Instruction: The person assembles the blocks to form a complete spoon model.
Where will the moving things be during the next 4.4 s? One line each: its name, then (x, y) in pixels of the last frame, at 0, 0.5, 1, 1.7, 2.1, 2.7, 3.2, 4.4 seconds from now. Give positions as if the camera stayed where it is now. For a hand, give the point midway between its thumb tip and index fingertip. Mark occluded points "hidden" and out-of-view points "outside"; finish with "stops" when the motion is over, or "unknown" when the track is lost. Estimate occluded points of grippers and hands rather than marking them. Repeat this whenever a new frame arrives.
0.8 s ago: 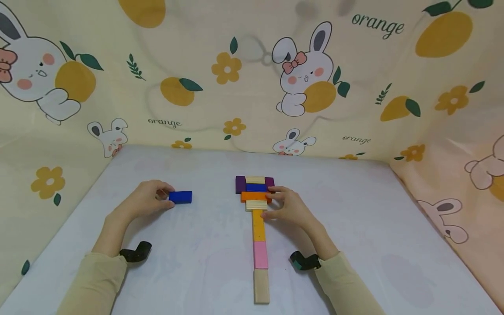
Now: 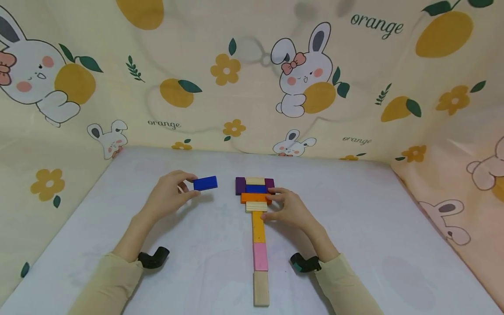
blue rectangular wooden block: (205, 183) (232, 172) (245, 168) (250, 172) (253, 174) stops
left hand: (204, 186) (231, 176) (244, 170) (251, 171) (253, 171) (256, 171) (239, 178) (242, 186)

